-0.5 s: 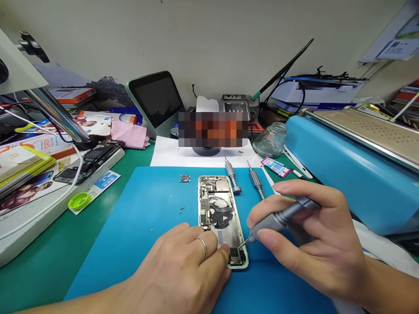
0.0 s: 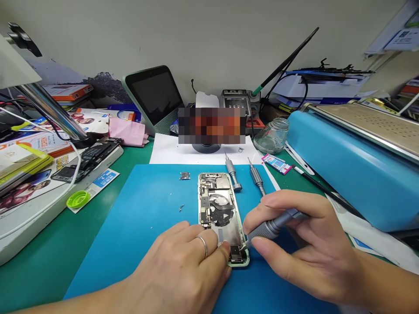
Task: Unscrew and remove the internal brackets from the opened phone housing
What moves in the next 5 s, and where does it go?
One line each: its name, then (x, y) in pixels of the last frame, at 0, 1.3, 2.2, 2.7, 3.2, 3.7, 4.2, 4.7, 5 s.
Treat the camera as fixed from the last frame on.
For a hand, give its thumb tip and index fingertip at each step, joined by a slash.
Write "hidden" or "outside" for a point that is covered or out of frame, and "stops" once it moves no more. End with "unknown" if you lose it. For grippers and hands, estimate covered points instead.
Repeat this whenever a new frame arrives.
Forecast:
left hand: (230, 252)/(228, 255) (229, 255)/(224, 263) (242, 271)/(234, 255) (240, 273)/(236, 254) (228, 257)/(226, 263) (227, 254)/(226, 260) (230, 262)/(236, 258) (233, 258)/(241, 261) (232, 258)/(235, 262)
right hand: (258, 233)/(263, 203) (259, 232)/(262, 206) (257, 232)/(261, 202) (257, 230)/(263, 199) (262, 230)/(276, 199) (256, 234)/(259, 207) (253, 233)/(258, 204) (258, 237)/(262, 213) (254, 235)/(255, 211)

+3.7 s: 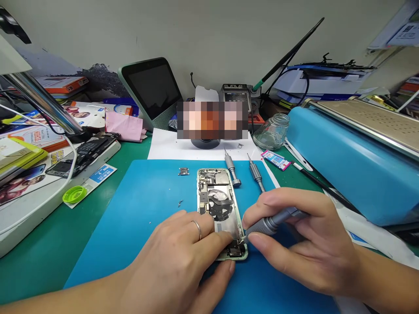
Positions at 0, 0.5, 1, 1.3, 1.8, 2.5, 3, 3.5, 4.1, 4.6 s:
gray precision screwdriver: (276, 221) (273, 217) (280, 226) (276, 224) (278, 225) (277, 228) (275, 227) (280, 226) (290, 220) (292, 214)
left hand: (227, 248)/(226, 254) (229, 256)/(236, 252) (232, 253)/(241, 255) (231, 252)/(234, 256) (229, 245)/(235, 255) (230, 250)/(234, 256) (229, 249)/(239, 255) (228, 248)/(242, 252) (233, 250)/(240, 247) (236, 246)/(236, 253)
right hand: (256, 229)/(260, 202) (253, 228)/(260, 199) (258, 231)/(263, 207) (254, 230)/(256, 206) (253, 230)/(259, 206) (256, 237)/(259, 211) (256, 234)/(256, 210) (258, 234)/(261, 209) (268, 226)/(282, 195) (270, 221)/(287, 192)

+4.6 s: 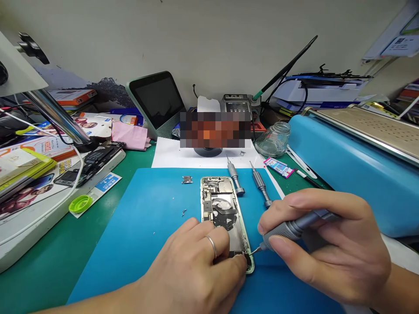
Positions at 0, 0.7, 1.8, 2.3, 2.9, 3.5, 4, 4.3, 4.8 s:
gray precision screwdriver: (296, 227) (290, 221) (318, 169) (335, 176) (353, 177) (357, 174) (352, 173) (351, 171) (349, 172)
left hand: (241, 259)/(241, 267) (236, 245)/(236, 261) (264, 178)/(264, 192) (269, 184)/(267, 201) (287, 186)/(274, 208) (279, 188)/(273, 208) (268, 183)/(274, 196) (289, 197)/(283, 197) (277, 197)/(287, 203)
right hand: (274, 233)/(289, 205) (267, 225)/(277, 197) (290, 170)/(320, 146) (298, 177)/(343, 151) (309, 177)/(368, 151) (317, 171)/(369, 150) (314, 171)/(370, 146) (314, 168)/(369, 145) (313, 168)/(365, 145)

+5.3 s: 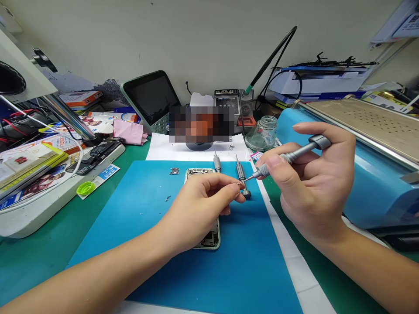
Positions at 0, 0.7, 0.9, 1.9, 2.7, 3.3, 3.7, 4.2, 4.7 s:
gray precision screwdriver: (291, 157) (291, 157) (291, 158) (291, 159) (288, 160) (285, 160) (284, 159) (279, 156) (286, 156)
left hand: (243, 182)/(248, 192) (243, 181)/(246, 194) (243, 181)/(246, 194) (243, 185)/(243, 198) (242, 186)/(243, 200) (242, 188)/(249, 195) (243, 188)/(249, 198) (243, 186)/(251, 194) (241, 191)/(250, 199)
right hand: (265, 158)/(300, 132) (266, 158)/(300, 133) (264, 157)/(298, 134) (264, 159)/(296, 135) (261, 160)/(294, 135) (259, 161)/(287, 134) (259, 162)/(287, 132) (250, 163)/(288, 123) (253, 166)/(290, 123)

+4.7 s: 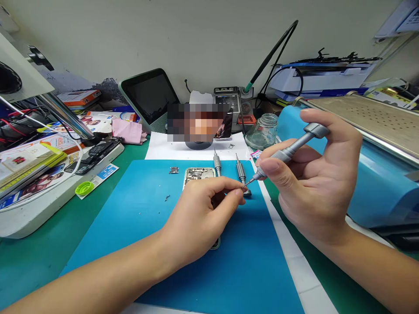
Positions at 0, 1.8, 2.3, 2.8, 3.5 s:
gray precision screwdriver: (288, 154) hidden hidden hidden (221, 208)
tiny screw: (246, 185) hidden hidden hidden (193, 220)
left hand: (241, 190)/(251, 198) (204, 246)/(208, 241) (208, 237)/(203, 249) (207, 233)/(198, 252) (209, 235)/(200, 252)

